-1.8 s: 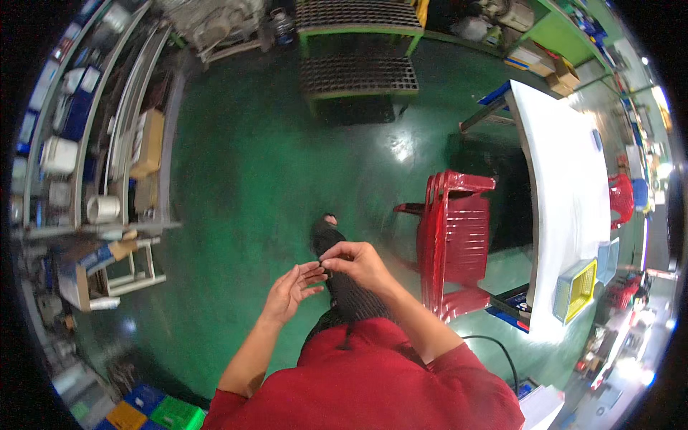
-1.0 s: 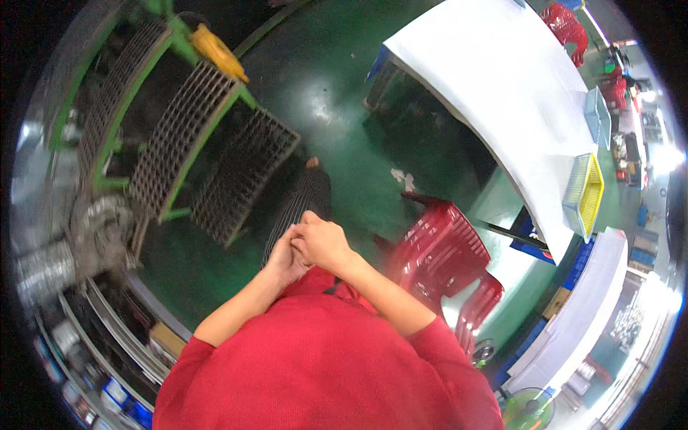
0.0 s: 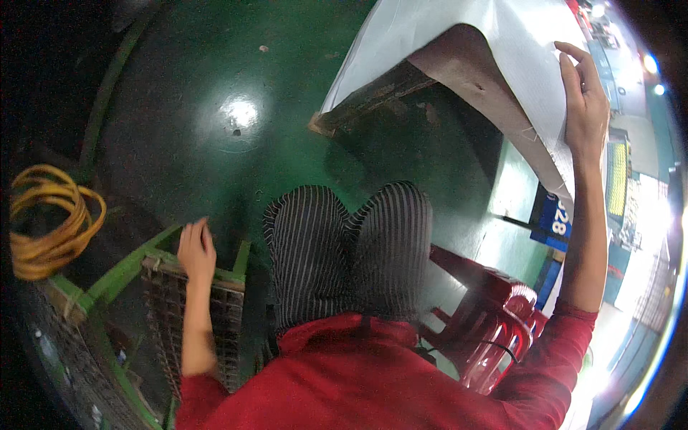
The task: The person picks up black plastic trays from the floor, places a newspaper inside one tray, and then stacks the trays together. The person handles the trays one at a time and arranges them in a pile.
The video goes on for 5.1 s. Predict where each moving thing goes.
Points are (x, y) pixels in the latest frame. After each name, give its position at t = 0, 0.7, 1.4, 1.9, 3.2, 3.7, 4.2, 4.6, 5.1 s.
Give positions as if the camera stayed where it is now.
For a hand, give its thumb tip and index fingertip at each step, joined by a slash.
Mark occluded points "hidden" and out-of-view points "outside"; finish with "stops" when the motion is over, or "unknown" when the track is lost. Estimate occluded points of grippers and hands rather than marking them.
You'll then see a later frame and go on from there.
bunch of small metal wire hooks: hidden hidden hidden hidden hidden (211, 239) (225, 78) hidden hidden
left hand: (204, 228)/(205, 219) (202, 259)/(198, 248) (207, 256)/(206, 246) (197, 262)/(197, 252) (204, 267)/(198, 256) (186, 213)/(221, 214) (194, 24)/(278, 34) unknown
right hand: (565, 61)/(560, 48) (577, 78)/(568, 65) (586, 76)/(579, 61) (404, 158)/(398, 151) (262, 191)/(262, 188) (232, 193)/(236, 184) (262, 6)/outside unknown

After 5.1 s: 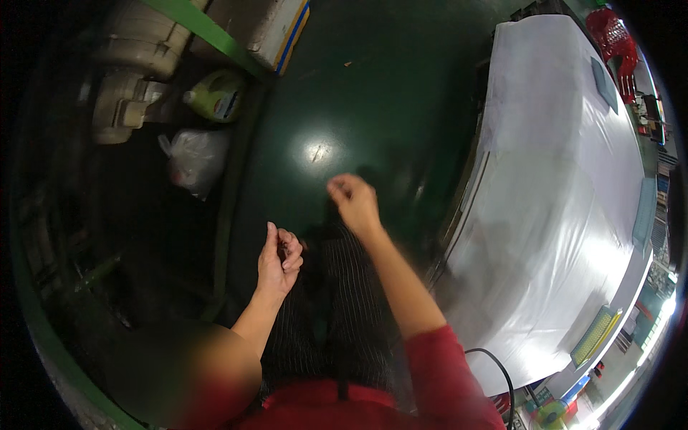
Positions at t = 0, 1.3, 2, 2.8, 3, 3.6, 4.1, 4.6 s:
bunch of small metal wire hooks: (284, 253) (337, 95) (336, 78) (403, 68) (472, 58) (590, 13) hidden hidden
left hand: (268, 221)/(285, 239) (338, 73)/(357, 74) (328, 65)/(340, 62) (401, 44)/(427, 59) (466, 30)/(491, 55) unknown
right hand: (332, 186)/(333, 183) (343, 89)/(352, 85) (471, 124)/(475, 123) (417, 68)/(421, 68) (501, 62)/(502, 61) unknown

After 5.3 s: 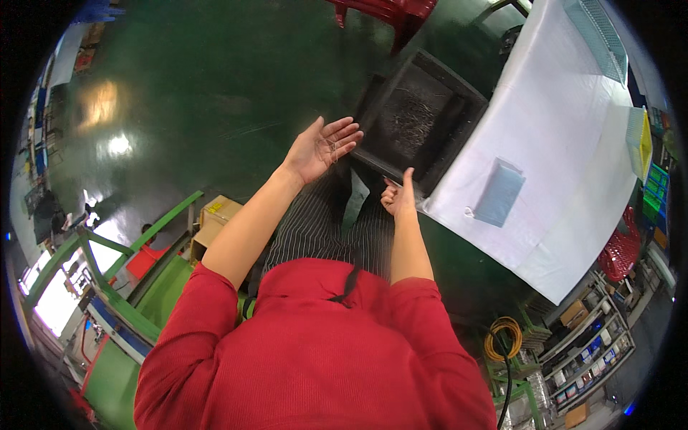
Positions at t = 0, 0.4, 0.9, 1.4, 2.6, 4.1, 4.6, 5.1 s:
black plastic tray with metal pins: (417, 120) (420, 120) (362, 118) (309, 126) (350, 134) (256, 152) (398, 123) (420, 123)
bunch of small metal wire hooks: (326, 149) (298, 131) (307, 122) (276, 121) hidden hidden hidden hidden
left hand: (321, 117)/(349, 120) (298, 105)/(321, 106) (306, 95)/(329, 93) (268, 95)/(291, 89) (311, 144)/(283, 116) (232, 188)/(220, 169) (351, 122)/(347, 93) (385, 111)/(388, 89)
right hand: (413, 169)/(387, 181) (397, 168)/(395, 178) (367, 182)/(368, 189) (326, 188)/(331, 195) (367, 203)/(369, 211) (393, 154)/(382, 152) (434, 197)/(429, 189) (416, 203)/(409, 197)

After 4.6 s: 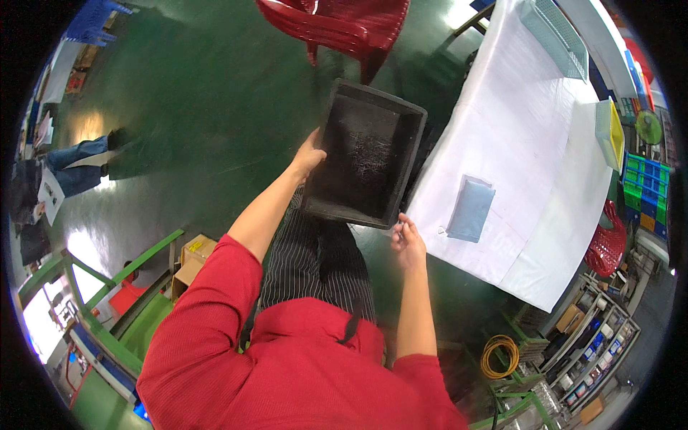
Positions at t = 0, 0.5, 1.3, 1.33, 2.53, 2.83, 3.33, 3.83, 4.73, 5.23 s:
black plastic tray with metal pins: (365, 154) (387, 152) (372, 157) (372, 157) (402, 165) (404, 160) (373, 157) (373, 157) (395, 179) (387, 180)
printed paper sheets: (49, 195) (49, 195) (49, 195) (49, 195) (316, 168) (325, 167) (319, 190) (324, 212) (331, 182) (271, 135)
left hand: (322, 157)/(317, 129) (354, 144)/(357, 123) (292, 127)/(292, 120) (265, 127)/(273, 120) (327, 163)/(329, 169) (337, 166)/(339, 167) (322, 188)/(322, 187) (318, 199)/(318, 203) (328, 184)/(332, 192) (245, 144)/(246, 148)
right hand: (407, 223)/(401, 215) (389, 230)/(382, 225) (411, 92)/(403, 92) (409, 90)/(401, 91) (411, 106)/(418, 111) (407, 109)/(415, 113) (386, 112)/(393, 120) (380, 115)/(383, 118) (408, 112)/(416, 122) (438, 77)/(439, 75)

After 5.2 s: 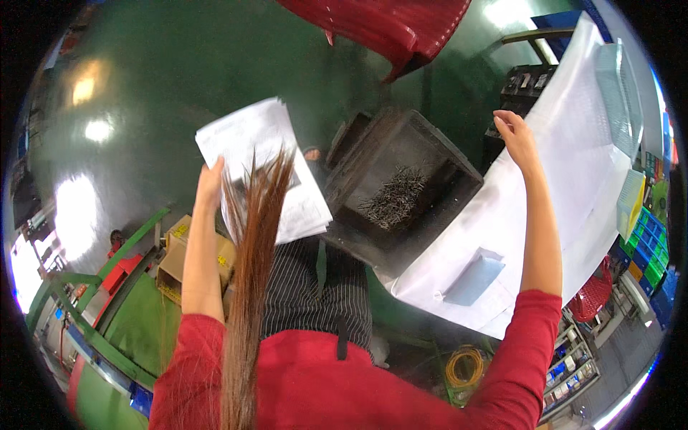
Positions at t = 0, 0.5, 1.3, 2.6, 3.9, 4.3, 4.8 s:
printed paper sheets: (263, 172) (490, 392) (389, 402) (347, 347) (338, 330) (315, 340) (332, 344)
styrofoam box lid: hidden hidden (315, 352) (315, 352) (331, 359) (334, 364) (339, 361)
left hand: (233, 157)/(235, 158) (509, 416)/(538, 341) (395, 394)/(406, 383) (525, 221)/(541, 214) (343, 324)/(337, 318) (314, 335)/(318, 331) (322, 339)/(333, 337)
right hand: (494, 122)/(494, 117) (509, 421)/(576, 338) (351, 416)/(366, 412) (340, 370)/(341, 366) (312, 356)/(321, 365) (314, 359)/(322, 367) (316, 345)/(321, 354)

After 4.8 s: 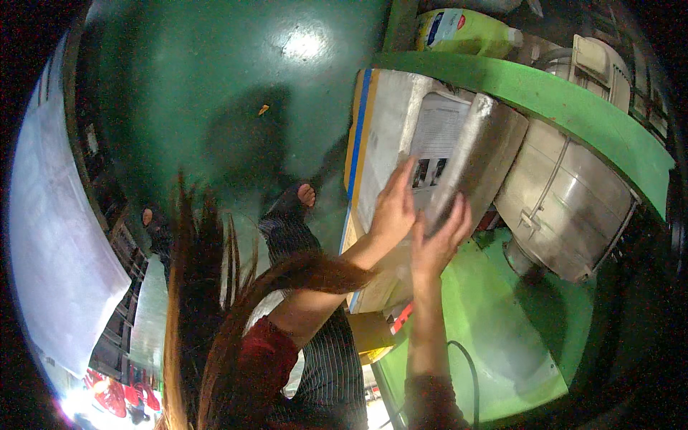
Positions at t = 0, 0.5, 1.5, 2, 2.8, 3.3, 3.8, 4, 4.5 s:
black plastic tray with metal pins: (86, 368) (86, 368) (86, 368) (86, 355) (155, 406) (89, 341) (96, 342) stops
styrofoam box lid: (475, 161) (460, 169) (447, 169) (447, 169) hidden hidden hidden hidden hidden
small metal hook: hidden hidden hidden hidden hidden hidden (99, 366) (104, 360) (93, 342)
left hand: (409, 188)/(404, 154) (417, 173)/(398, 136) (173, 350)/(184, 347) (123, 340)/(124, 331) (202, 402)/(200, 397) (128, 338)/(128, 332) (119, 309)/(120, 298) (118, 295)/(121, 286) (110, 304)/(108, 300)
right hand: (420, 215)/(456, 196) (452, 228)/(457, 238) unknown

